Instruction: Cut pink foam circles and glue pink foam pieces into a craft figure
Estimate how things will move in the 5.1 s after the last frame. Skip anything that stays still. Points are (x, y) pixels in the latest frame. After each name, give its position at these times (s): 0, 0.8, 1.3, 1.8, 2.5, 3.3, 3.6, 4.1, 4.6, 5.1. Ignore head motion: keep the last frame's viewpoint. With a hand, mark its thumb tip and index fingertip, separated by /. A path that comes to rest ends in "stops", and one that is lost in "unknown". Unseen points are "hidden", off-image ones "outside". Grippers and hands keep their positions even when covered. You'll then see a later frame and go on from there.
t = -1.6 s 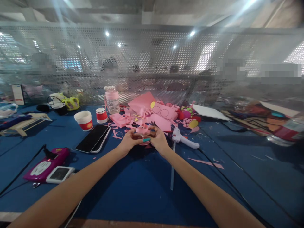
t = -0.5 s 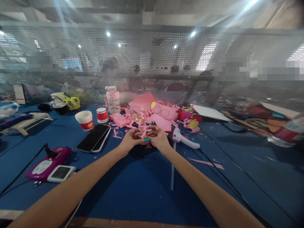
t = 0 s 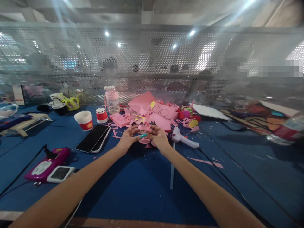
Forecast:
pink foam craft figure: (144, 130) (141, 131) (136, 135) stops
left hand: (144, 136)/(138, 128) (135, 126)/(137, 123) (129, 120)/(135, 120) (131, 122)/(133, 122) (131, 124)/(131, 122) unknown
right hand: (144, 135)/(148, 128) (141, 138)/(145, 131) (138, 143)/(141, 135) stops

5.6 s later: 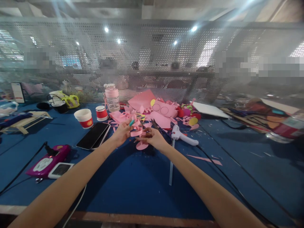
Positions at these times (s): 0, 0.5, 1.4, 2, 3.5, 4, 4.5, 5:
pink foam craft figure: (138, 132) (138, 130) (145, 125) (146, 125) (147, 125) (145, 126) (141, 133) (141, 134)
left hand: (134, 124)/(138, 120) (138, 126)/(138, 122) (146, 142)/(148, 133) (143, 140)/(147, 133) (139, 137)/(142, 132) (133, 132)/(133, 126) (132, 134)/(132, 125) (132, 137)/(135, 127)
right hand: (137, 140)/(143, 133) (139, 139)/(143, 131) (145, 130)/(150, 125) (144, 131)/(149, 125) (145, 129)/(151, 125) (144, 131)/(148, 126) (140, 138)/(142, 133) (146, 139)/(142, 135)

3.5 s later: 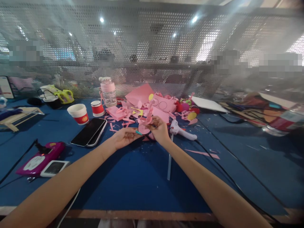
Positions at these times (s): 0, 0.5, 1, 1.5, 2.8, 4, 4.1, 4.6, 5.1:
pink foam craft figure: (145, 120) (143, 121) (139, 128) stops
left hand: (136, 132)/(140, 128) (131, 128)/(131, 121) (130, 130)/(129, 120) (130, 132)/(133, 122) (129, 131)/(133, 122) (133, 128)/(134, 123) (132, 128)/(134, 123) (130, 126)/(132, 123) (129, 127)/(132, 122)
right hand: (143, 125)/(149, 120) (142, 126)/(146, 121) (138, 133)/(141, 128) (144, 135)/(141, 130) (138, 136)/(139, 127) (138, 138)/(137, 131) (138, 138)/(137, 131) (137, 139)/(137, 131) (139, 137)/(139, 130)

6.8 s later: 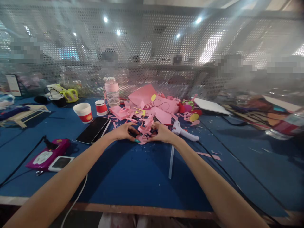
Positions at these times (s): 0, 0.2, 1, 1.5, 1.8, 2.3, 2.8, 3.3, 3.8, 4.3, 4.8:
pink foam craft figure: (145, 129) (145, 129) (147, 128) (152, 123) (152, 123) (150, 124) (148, 123) (146, 122) (147, 124) (147, 125) (144, 123)
left hand: (135, 141)/(139, 125) (136, 141)/(140, 127) (136, 140)/(140, 124) (144, 134)/(143, 131) (143, 135)/(144, 132) (144, 135)/(144, 133) (145, 134)/(146, 133) (146, 143)/(151, 136) (146, 134)/(144, 122) (145, 131)/(146, 127) (146, 134)/(147, 128)
right hand: (146, 141)/(147, 130) (147, 141)/(147, 128) (144, 131)/(146, 124) (147, 123)/(152, 121) (147, 124)/(150, 120) (146, 126)/(149, 125) (146, 124)/(149, 121) (145, 125)/(151, 124) (148, 124)/(150, 122) (146, 128)/(151, 116) (144, 128)/(146, 120)

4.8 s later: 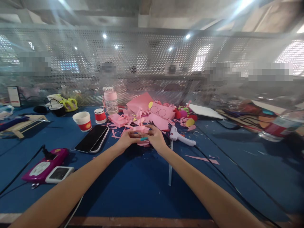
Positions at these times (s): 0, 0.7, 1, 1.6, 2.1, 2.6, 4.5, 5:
pink foam craft figure: (142, 130) (133, 128) (134, 131) (132, 129) (134, 129) (131, 128) hidden (135, 131)
white hot glue gun: (177, 136) (177, 136) (177, 136) (177, 136) (175, 135) (177, 124) (157, 139) (156, 140)
left hand: (144, 140)/(144, 134) (140, 135)/(137, 135) (141, 136)/(138, 136) (139, 132)/(138, 130) (139, 132)/(133, 133) (136, 130)/(136, 130) unknown
right hand: (142, 134)/(144, 127) (147, 125)/(149, 126) (149, 134)/(144, 135) (164, 131)/(163, 123) (181, 139)/(182, 131) (177, 127)/(175, 130) (154, 144)/(151, 140) (153, 145)/(150, 141)

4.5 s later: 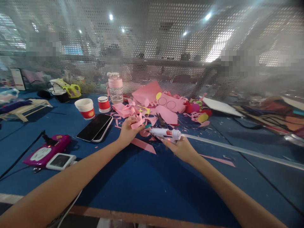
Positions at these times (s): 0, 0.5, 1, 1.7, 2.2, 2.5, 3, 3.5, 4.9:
pink foam craft figure: hidden (141, 123) (140, 121) (139, 122) (140, 121) (141, 121) (142, 122) (141, 122) (135, 119)
white hot glue gun: (166, 134) (166, 135) (165, 135) (163, 136) (165, 135) (165, 134) (167, 133) (167, 133) (182, 124)
right hand: (162, 139)/(159, 134) (161, 139)/(157, 135) (160, 140)/(156, 136) (159, 141)/(155, 136) (160, 140)/(156, 136) (161, 140)/(157, 135) (162, 138)/(158, 135) (162, 138)/(158, 133) (180, 130)/(177, 128)

